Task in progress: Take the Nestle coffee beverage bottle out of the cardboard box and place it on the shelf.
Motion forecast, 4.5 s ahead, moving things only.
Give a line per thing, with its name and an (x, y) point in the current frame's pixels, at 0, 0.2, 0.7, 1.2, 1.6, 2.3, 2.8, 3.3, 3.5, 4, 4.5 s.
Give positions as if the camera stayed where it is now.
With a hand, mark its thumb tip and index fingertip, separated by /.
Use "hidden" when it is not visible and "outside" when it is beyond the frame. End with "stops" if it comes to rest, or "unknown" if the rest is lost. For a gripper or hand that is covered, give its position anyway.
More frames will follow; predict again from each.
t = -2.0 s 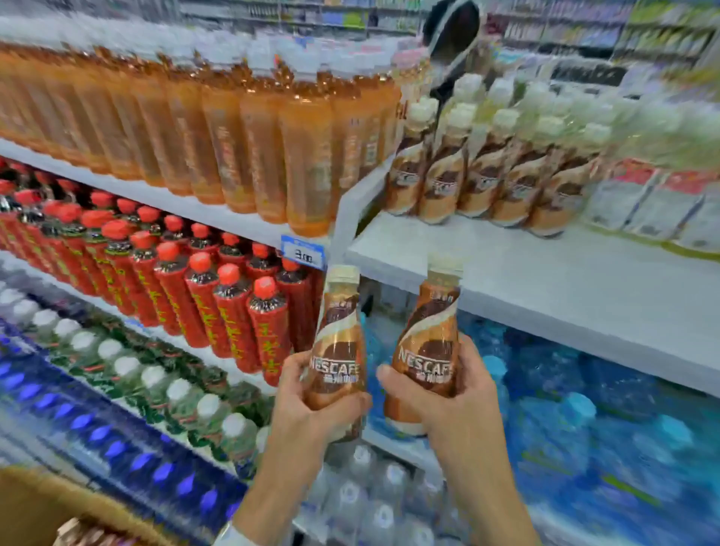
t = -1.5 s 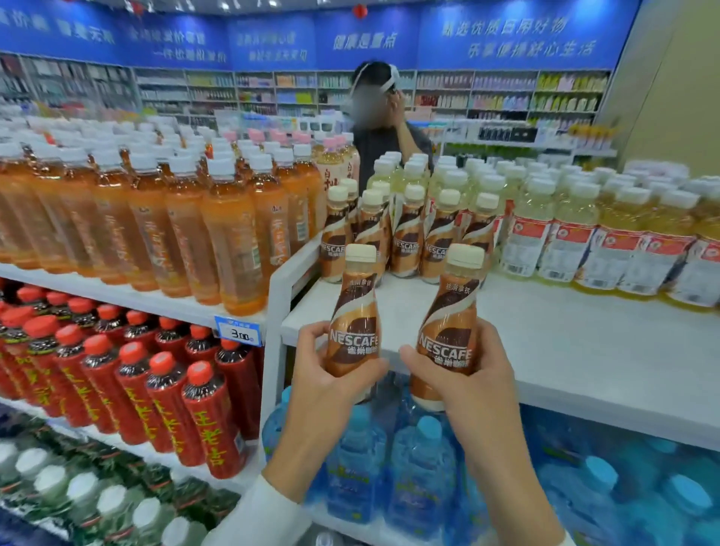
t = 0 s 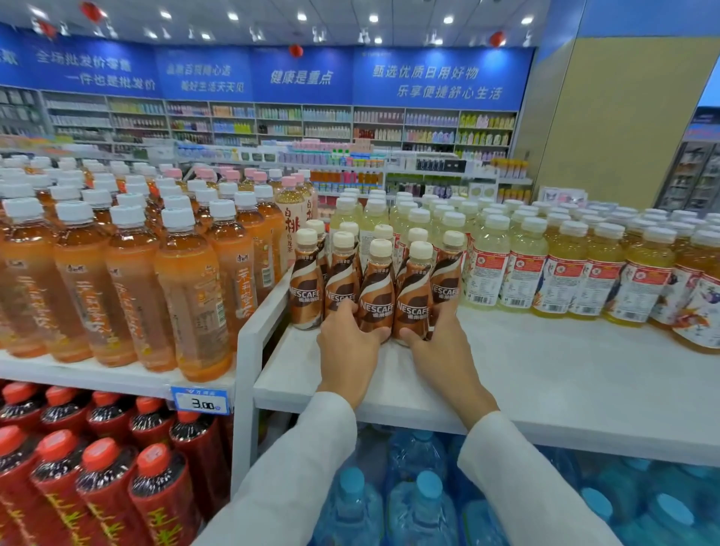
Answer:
left hand: (390, 326)/(365, 311) (386, 323)/(360, 311) (387, 320)/(362, 308) (388, 317)/(363, 305) (387, 318)/(363, 304) outside/(145, 530) outside outside outside outside outside
right hand: (401, 329)/(425, 304) (402, 325)/(424, 306) (403, 322)/(426, 302) (402, 321)/(426, 302) (402, 321)/(425, 302) (302, 528)/(311, 488) outside outside outside outside outside

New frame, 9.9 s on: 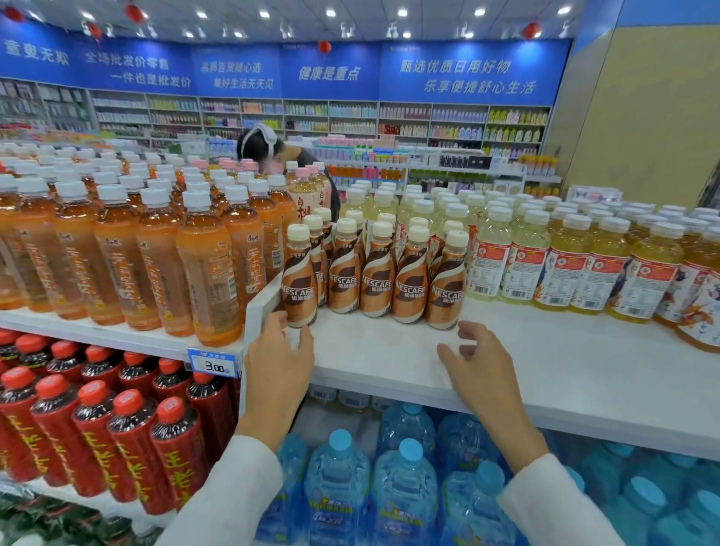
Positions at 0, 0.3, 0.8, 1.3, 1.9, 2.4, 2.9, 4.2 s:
left hand: (306, 330)/(286, 315) (273, 404)/(266, 388) outside outside outside outside outside outside
right hand: (440, 347)/(457, 326) (405, 421)/(411, 393) outside outside outside outside outside outside

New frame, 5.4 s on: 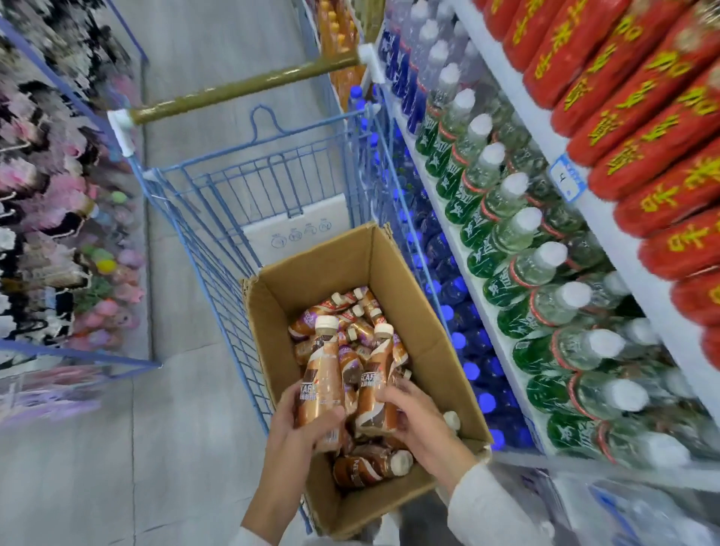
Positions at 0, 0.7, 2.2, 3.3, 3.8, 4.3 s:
brown Nescafe coffee bottle: (322, 383) outside hidden hidden hidden hidden
brown Nescafe coffee bottle: (376, 383) outside hidden hidden hidden hidden
left hand: (351, 412)/(319, 378) outside unknown
right hand: (371, 393)/(380, 381) outside unknown

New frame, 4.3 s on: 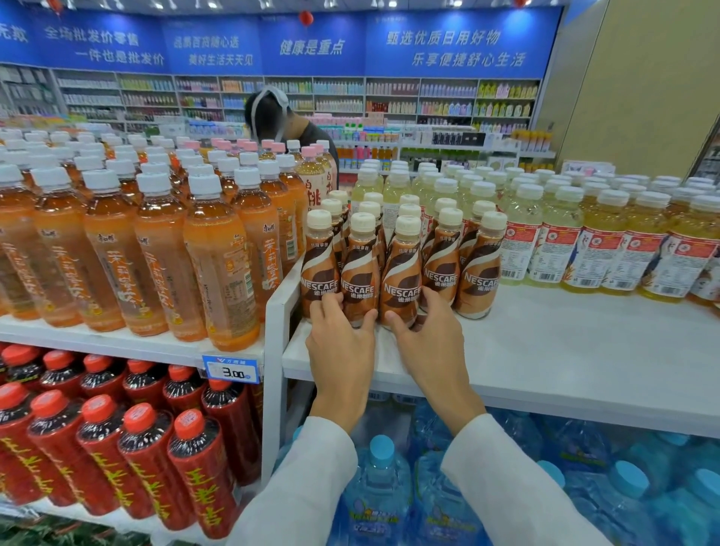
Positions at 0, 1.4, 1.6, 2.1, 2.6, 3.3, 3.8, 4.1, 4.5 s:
left hand: (374, 305)/(342, 293) outside outside outside outside outside unknown
right hand: (388, 308)/(417, 285) outside outside outside outside outside outside outside outside

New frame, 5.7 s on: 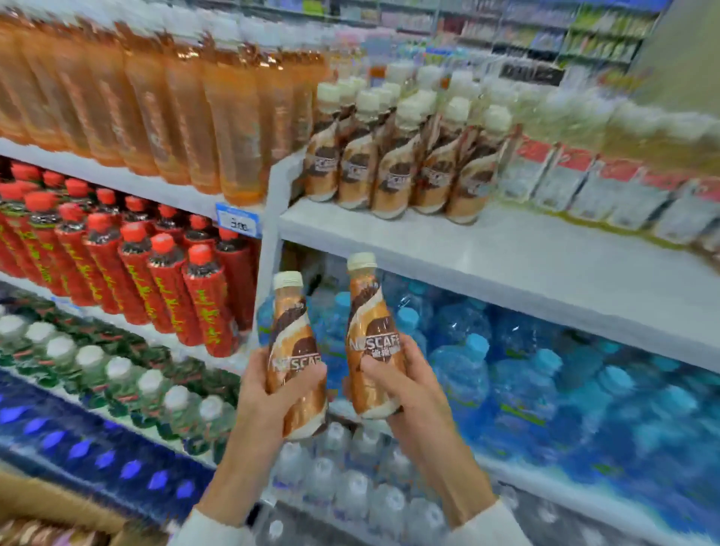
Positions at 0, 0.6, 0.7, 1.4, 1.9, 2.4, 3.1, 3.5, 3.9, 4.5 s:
brown Nescafe coffee bottle: (296, 356) (431, 196) (427, 197) (429, 187) (432, 181) (432, 182) hidden hidden hidden hidden
brown Nescafe coffee bottle: (374, 338) (494, 186) (484, 191) (473, 186) (474, 181) (473, 183) hidden hidden hidden hidden
left hand: (326, 370)/(304, 341) (449, 216)/(437, 175) (445, 215)/(432, 176) (435, 221)/(414, 199) (436, 216)/(415, 193) (436, 212)/(414, 194) (280, 368)/(265, 341) outside outside outside
right hand: (361, 363)/(370, 334) (460, 212)/(495, 185) (455, 214)/(489, 187) (451, 220)/(483, 204) (451, 215)/(484, 200) (451, 214)/(482, 201) (357, 338)/(367, 322) (145, 505)/(135, 481) outside outside

